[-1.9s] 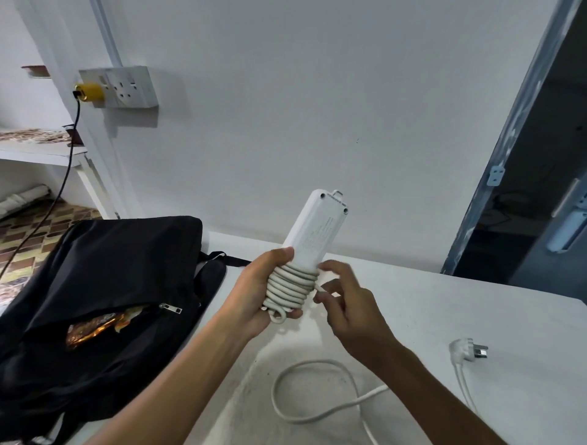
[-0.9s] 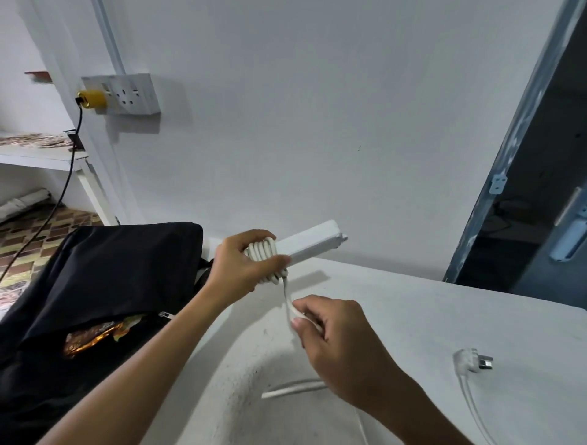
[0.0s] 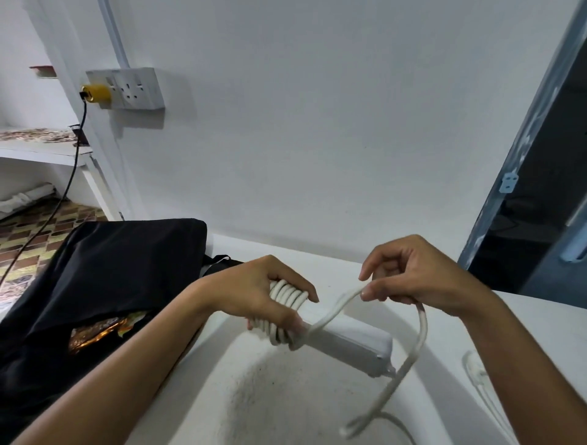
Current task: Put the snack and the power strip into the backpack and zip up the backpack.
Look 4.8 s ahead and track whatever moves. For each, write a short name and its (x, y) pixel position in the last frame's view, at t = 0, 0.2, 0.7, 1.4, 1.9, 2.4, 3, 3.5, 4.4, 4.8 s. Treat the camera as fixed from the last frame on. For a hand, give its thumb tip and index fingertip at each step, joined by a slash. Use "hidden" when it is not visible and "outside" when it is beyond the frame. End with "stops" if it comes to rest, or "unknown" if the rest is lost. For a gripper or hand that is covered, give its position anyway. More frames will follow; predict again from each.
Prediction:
white power strip with cord: (319, 328) (325, 311) (307, 268) (287, 277) (326, 306) (308, 278) (296, 281) (259, 242) (303, 290) (278, 265)
left hand: (305, 323)/(319, 302) (302, 307)/(326, 276) (292, 261)/(311, 277) (286, 293)/(276, 259) (300, 299)/(311, 291) (302, 304)/(311, 272) (270, 261)/(310, 290) (267, 251)/(250, 237) (288, 289)/(302, 277) (267, 269)/(271, 262)
right hand: (357, 301)/(363, 285) (332, 309)/(337, 294) (324, 296)/(307, 293) (334, 324)/(314, 308) (341, 289)/(352, 309) (326, 294)/(315, 293) (306, 311)/(293, 281) (322, 331)/(313, 321) (326, 302)/(322, 318) (323, 326)/(308, 319)

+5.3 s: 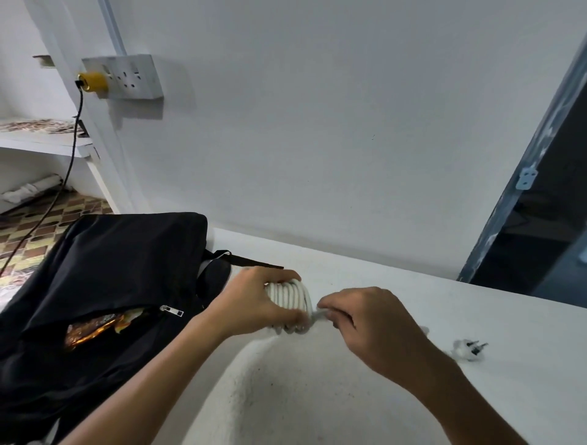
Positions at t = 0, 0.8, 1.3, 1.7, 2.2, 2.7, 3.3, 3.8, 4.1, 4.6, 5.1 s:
white power strip with cord: (301, 306) (275, 262) (307, 323) (319, 329) (304, 297) (301, 302) (276, 328) (152, 304) (111, 305) (73, 322) outside
black backpack: (107, 306) (107, 306) (107, 306) (107, 306) (107, 306) (107, 306) (107, 306) (107, 306) (107, 306) (110, 308) (107, 322)
left hand: (302, 316)/(300, 288) (263, 259)/(269, 265) (297, 337)/(302, 304) (300, 321)/(322, 317) (285, 285)/(302, 303) (286, 287)/(309, 310) (257, 318)/(291, 337) (122, 298)/(163, 304) (66, 317)/(127, 299) (60, 399)/(80, 384) (46, 242)/(49, 247)
right hand: (324, 309)/(318, 312) (318, 326)/(304, 310) (330, 319)/(331, 315) (320, 301)/(323, 306) (341, 303)/(331, 286) (351, 329)/(327, 310) (287, 332)/(298, 316) (102, 339)/(179, 287) (68, 318)/(133, 290) (30, 338)/(96, 301) outside/(7, 316)

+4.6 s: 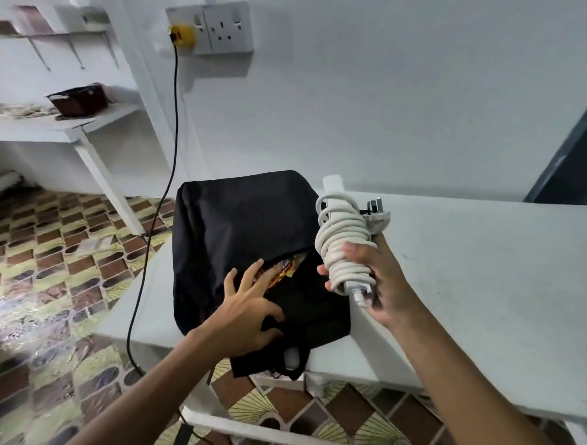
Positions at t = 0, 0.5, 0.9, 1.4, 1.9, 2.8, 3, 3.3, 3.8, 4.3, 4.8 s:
white power strip with cord: (347, 240) (300, 278) (258, 256) (225, 240) (216, 258) hidden hidden hidden hidden hidden hidden
black backpack: (257, 261) (262, 273) (270, 258) (274, 243) (269, 248) (261, 270) stops
shiny orange snack packet: (283, 269) hidden hidden hidden hidden (284, 271) (280, 267) (286, 245) (280, 232) (254, 235) (254, 235)
left hand: (283, 329)/(283, 318) (249, 188)/(253, 193) (242, 138)/(248, 145) (249, 131)/(258, 139) (249, 153)/(255, 159) (273, 280)/(275, 261) (254, 268)/(257, 255) (260, 247)/(263, 247) (285, 248)/(279, 240) (321, 222)/(324, 219) (312, 212)/(311, 219)
right hand: (340, 251)/(336, 228) (318, 320)/(296, 241) (273, 291)/(248, 227) (208, 259)/(233, 232) (204, 246)/(207, 230) (323, 262)/(323, 256) (322, 258)/(329, 262) (319, 240)/(328, 250) (321, 226)/(330, 238) (323, 213)/(337, 224) (317, 233)/(318, 219)

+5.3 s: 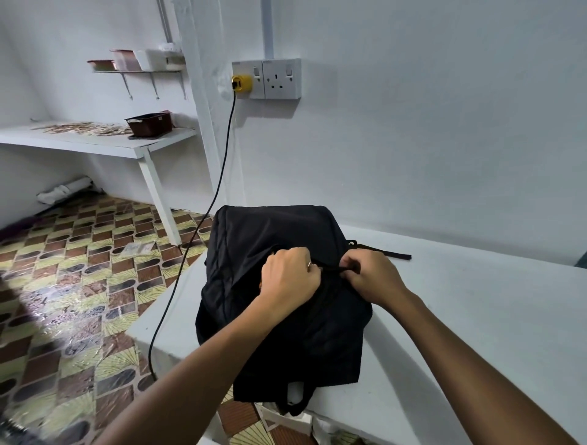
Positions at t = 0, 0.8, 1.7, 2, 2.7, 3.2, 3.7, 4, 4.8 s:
shiny orange snack packet: (281, 265) (284, 267) (293, 282) hidden hidden hidden hidden hidden hidden
left hand: (311, 261)/(301, 270) (307, 274)/(311, 274) (314, 255)/(321, 253) (298, 263)/(300, 265) (206, 281)/(211, 279) (225, 287)/(234, 266) (356, 274)/(370, 264) (356, 284)/(367, 280) (315, 365)/(312, 378)
right hand: (344, 274)/(341, 271) (321, 264)/(324, 264) (324, 265)/(333, 249) (330, 266)/(323, 249) (336, 272)/(327, 268) (369, 281)/(358, 254) (368, 294)/(364, 288) (388, 310)/(375, 312) (318, 396)/(316, 398)

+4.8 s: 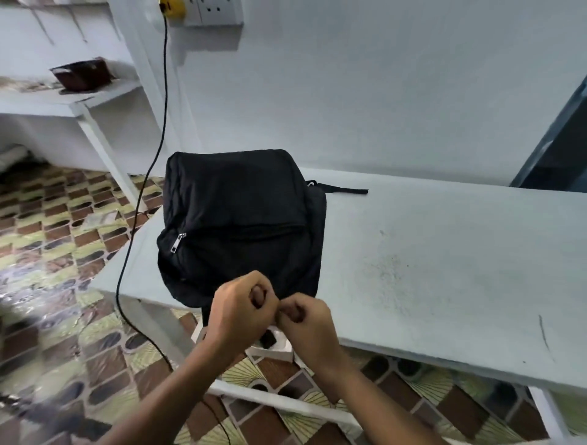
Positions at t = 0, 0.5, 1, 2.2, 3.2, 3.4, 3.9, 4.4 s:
black backpack: (244, 231) (247, 240) (250, 241) (233, 227) (302, 143) (298, 157) (340, 108) (396, 113)
left hand: (271, 288)/(268, 299) (270, 311)/(266, 309) (180, 306)/(175, 301) (135, 232)/(140, 231) (250, 131)/(233, 104) (232, 134)/(231, 124) (274, 83)/(272, 74) (348, 85)/(342, 77)
right hand: (276, 314)/(274, 315) (283, 328)/(269, 328) (293, 288)/(281, 283) (222, 259)/(248, 257) outside (389, 61)/(452, 2) (409, 85)/(413, 86) (450, 95)/(452, 95)

